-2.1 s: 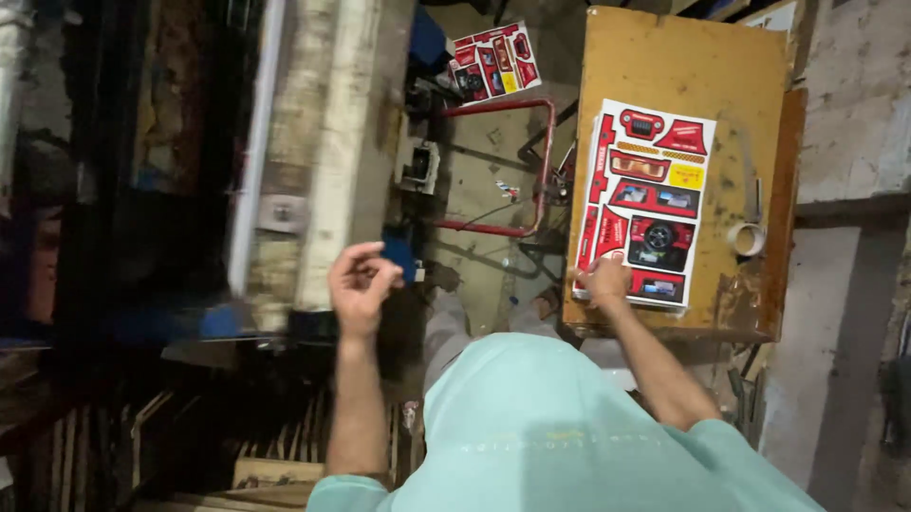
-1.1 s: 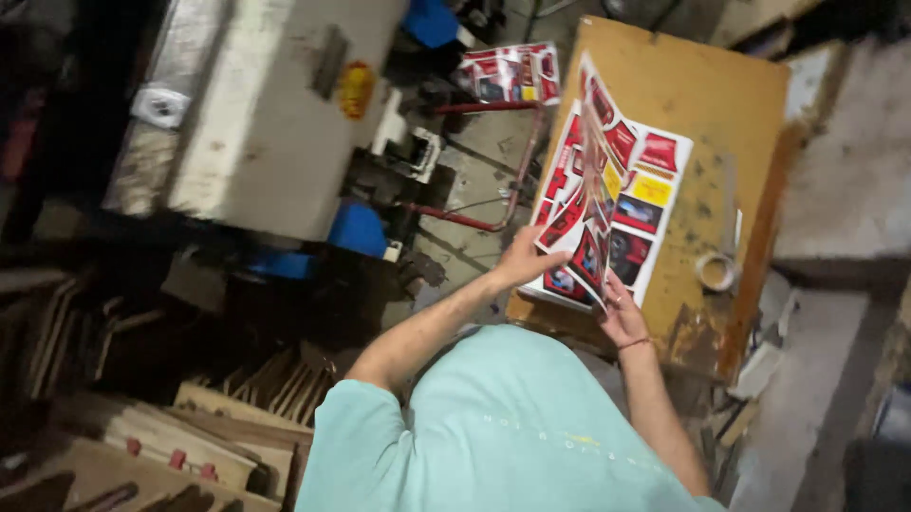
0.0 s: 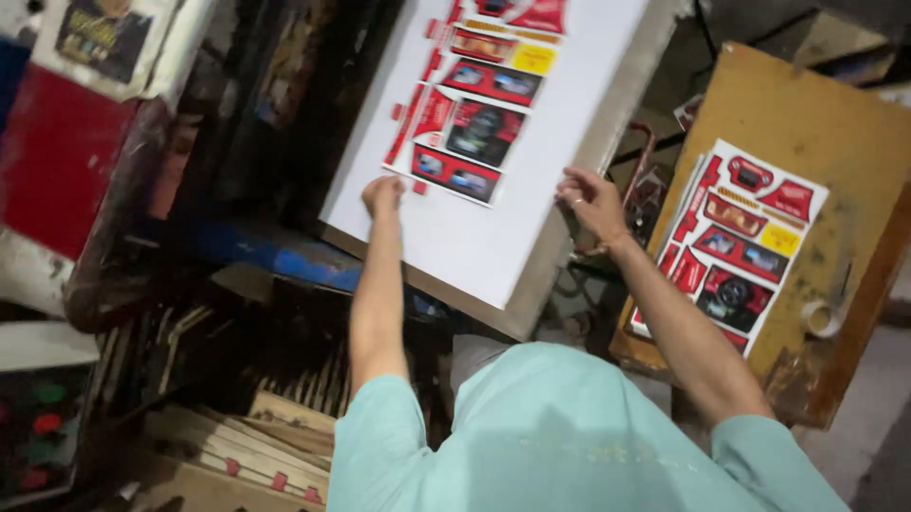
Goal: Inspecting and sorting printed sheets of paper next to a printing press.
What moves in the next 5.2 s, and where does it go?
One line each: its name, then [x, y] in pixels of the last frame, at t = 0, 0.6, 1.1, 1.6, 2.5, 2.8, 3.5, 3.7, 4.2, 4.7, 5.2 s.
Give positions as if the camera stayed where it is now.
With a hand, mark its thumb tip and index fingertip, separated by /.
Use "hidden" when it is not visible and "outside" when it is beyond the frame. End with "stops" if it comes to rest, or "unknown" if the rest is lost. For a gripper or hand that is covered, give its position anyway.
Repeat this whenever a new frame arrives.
red printed sticker sheet: [733, 249] [733, 249] [725, 257] [719, 180] [473, 90] [473, 90] [473, 90] [473, 90] [473, 90] [473, 90] hidden
red printed sticker sheet: hidden hidden hidden [735, 253] [735, 253] [735, 253] [745, 259] [745, 251] [596, 135] [496, 102] [428, 74]
left hand: [394, 177]/[392, 176] [594, 293]/[590, 283] [684, 315]/[674, 303] [596, 236]/[592, 218] [391, 171]/[379, 172] [458, 236]/[448, 220] [680, 326]/[672, 312] [712, 302]/[697, 287] [501, 209]/[495, 204] [434, 167]/[418, 168] [436, 212]/[424, 197]
right hand: [567, 191]/[566, 172] [642, 317]/[660, 321] [707, 320]/[715, 312] [689, 268]/[683, 242] [588, 189]/[590, 174] [639, 301]/[660, 302] [691, 316]/[690, 309] [726, 323]/[728, 304] [626, 230]/[633, 200] [539, 185]/[544, 159] [650, 271]/[668, 279]

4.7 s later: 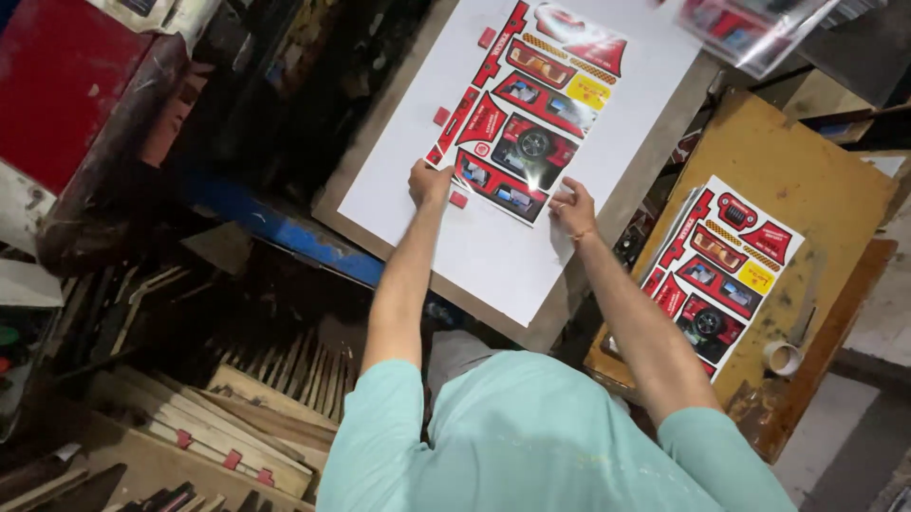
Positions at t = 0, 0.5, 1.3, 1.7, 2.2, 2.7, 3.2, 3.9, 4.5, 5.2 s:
red printed sticker sheet: [530, 114] [473, 75] [473, 75] [473, 75] [473, 75] hidden hidden hidden hidden hidden
red printed sticker sheet: [715, 282] [715, 282] [737, 313] [793, 296] [560, 103] [535, 59] [535, 59] [535, 59] [535, 59] hidden
red printed sticker sheet: hidden hidden hidden [714, 283] [714, 283] [714, 283] [714, 283] [735, 285] [608, 93] outside
left hand: [453, 168]/[436, 167] [456, 216]/[445, 199] [662, 348]/[643, 334] [668, 298]/[665, 268] [458, 162]/[450, 155] [414, 158]/[404, 152] [578, 249]/[577, 237] [701, 313]/[697, 294] [482, 171]/[476, 158] [402, 151]/[388, 147]
right hand: [555, 203]/[562, 178] [650, 305]/[666, 316] [675, 349]/[681, 340] [697, 324]/[689, 314] [554, 189]/[567, 175] [601, 207]/[602, 196] [630, 324]/[645, 328] [698, 339]/[707, 334] [609, 203]/[614, 178] [613, 203]/[616, 196]

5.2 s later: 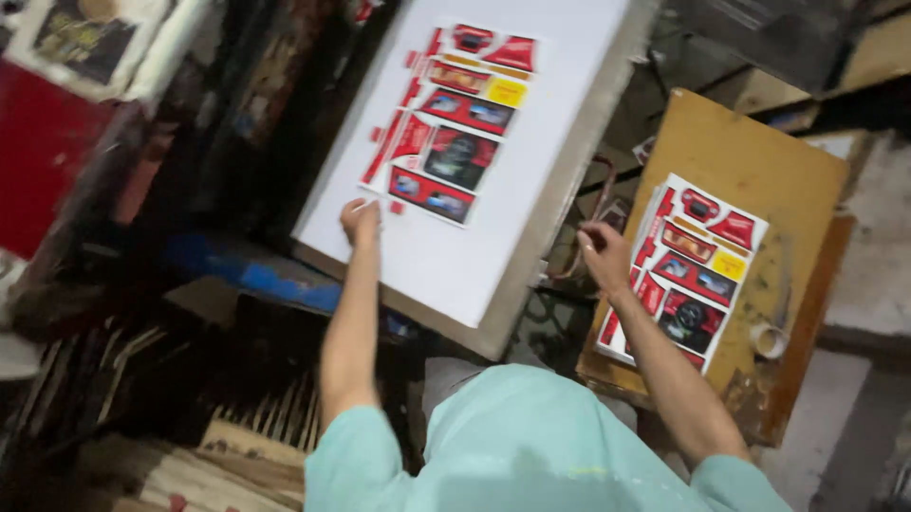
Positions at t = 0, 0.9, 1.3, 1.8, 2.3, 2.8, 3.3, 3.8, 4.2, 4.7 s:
red printed sticker sheet: [686, 277] [672, 285] [666, 255] [505, 126] [473, 130] [408, 92] stops
red printed sticker sheet: hidden hidden [682, 271] [682, 271] [682, 271] [682, 271] [671, 278] [676, 250] [541, 113] [485, 117]
left hand: [378, 202]/[364, 199] [622, 342]/[613, 327] [672, 314]/[669, 289] [418, 207]/[411, 201] [404, 193]/[395, 194] [462, 247]/[455, 234] [624, 367]/[619, 348] [682, 312]/[682, 290] [457, 205]/[451, 193] [418, 175]/[404, 176]
right hand: [581, 234]/[583, 226] [647, 344]/[644, 337] [666, 336]/[657, 307] [532, 225]/[540, 197] [516, 213]/[515, 197] [601, 327]/[623, 329] [621, 329]/[618, 322] [673, 327]/[662, 304] [583, 227]/[586, 202] [525, 199]/[527, 179]

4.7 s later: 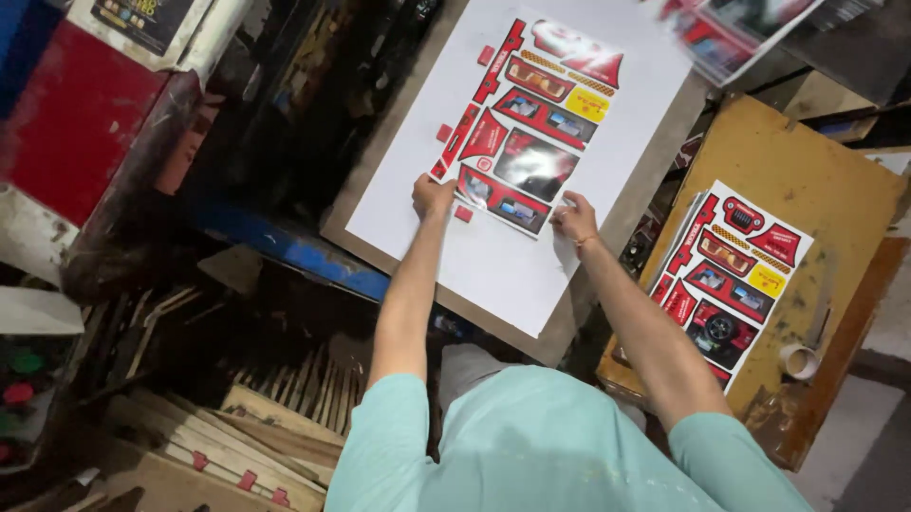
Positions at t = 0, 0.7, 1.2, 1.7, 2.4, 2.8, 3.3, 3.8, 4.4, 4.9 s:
red printed sticker sheet: [527, 125] hidden hidden hidden [680, 40] hidden hidden hidden hidden hidden
red printed sticker sheet: [726, 284] [726, 284] [718, 306] [754, 261] [529, 124] [481, 109] stops
red printed sticker sheet: hidden hidden hidden [720, 285] [720, 285] [720, 285] [720, 285] [690, 273] [599, 146] [514, 122]
left hand: [455, 182]/[441, 182] [553, 271]/[548, 258] [664, 365]/[654, 348] [685, 304]/[684, 279] [454, 180]/[439, 179] [402, 182]/[384, 179] [597, 292]/[594, 278] [688, 338]/[675, 326] [533, 232]/[531, 222] [444, 179]/[434, 181]
right hand: [562, 212]/[565, 192] [629, 348]/[648, 349] [670, 358]/[669, 351] [708, 331]/[699, 300] [554, 212]/[562, 192] [617, 233]/[616, 225] [636, 343]/[646, 348] [695, 356]/[702, 348] [650, 268]/[649, 240] [549, 211]/[554, 190]

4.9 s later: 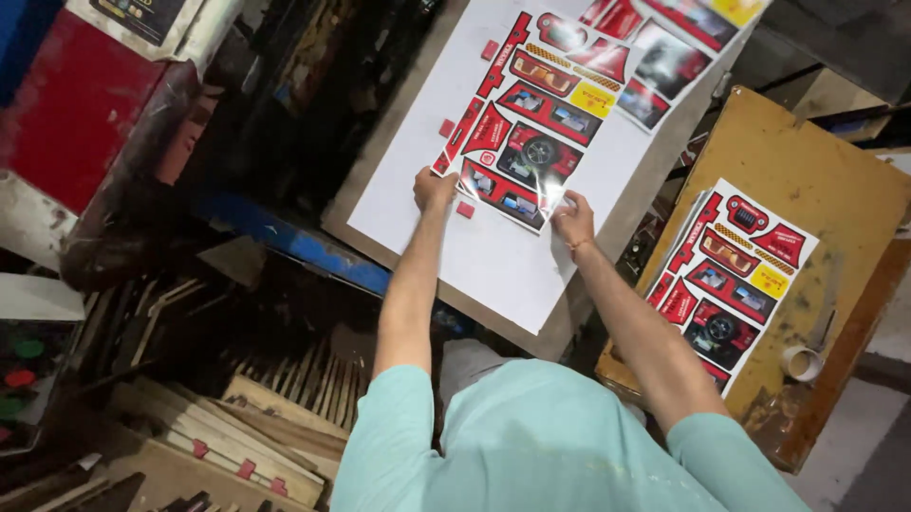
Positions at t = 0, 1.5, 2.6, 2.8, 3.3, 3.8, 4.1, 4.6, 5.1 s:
red printed sticker sheet: [530, 121] hidden [727, 39] hidden hidden hidden hidden hidden hidden
red printed sticker sheet: [726, 284] [723, 279] [543, 115] [531, 85] stops
red printed sticker sheet: hidden hidden [737, 303] [737, 303] [737, 303] [719, 303] [748, 268] [587, 101] [542, 106]
left hand: [455, 175]/[445, 177] [710, 345]/[698, 326] [460, 168]/[450, 170] [431, 167]/[422, 165] [607, 300]/[607, 290] [679, 349]/[673, 340] [736, 328]/[743, 305] [484, 182]/[475, 178] [454, 159]/[445, 160]
right hand: [559, 213]/[565, 192] [707, 369]/[705, 352] [575, 211]/[575, 190] [626, 238]/[628, 223] [644, 339]/[651, 342] [702, 373]/[714, 364] [718, 358]/[708, 332] [599, 217]/[612, 194] [576, 206]/[578, 185]

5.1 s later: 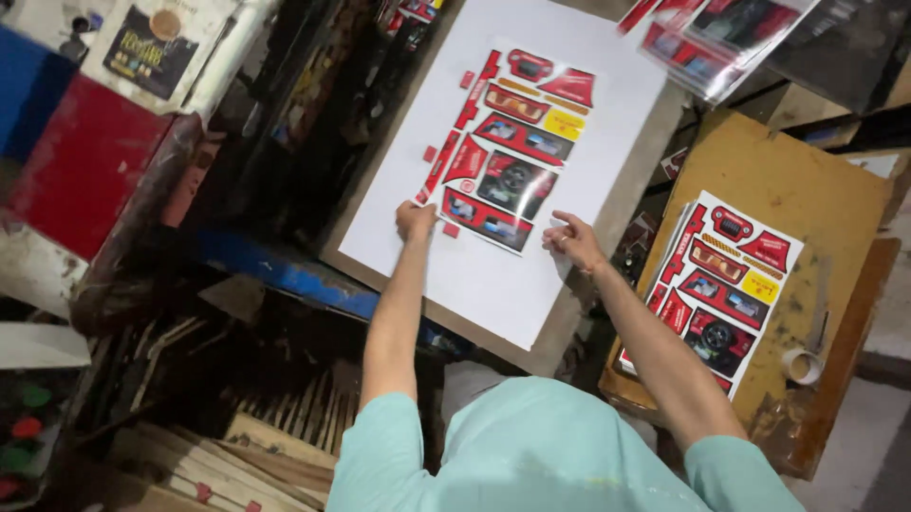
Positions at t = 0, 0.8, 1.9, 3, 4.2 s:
red printed sticker sheet: [508, 146] hidden [419, 158] hidden hidden
red printed sticker sheet: [715, 296] [715, 296] [717, 268] [709, 262] [680, 224]
left hand: [433, 206]/[425, 208] [761, 378]/[760, 357] [640, 353]/[635, 326] [598, 322]/[597, 309] [570, 264]/[570, 249]
right hand: [555, 236]/[554, 215] [620, 337]/[633, 335] [633, 322]/[647, 320] [673, 352]/[720, 361] [682, 307]/[670, 275]

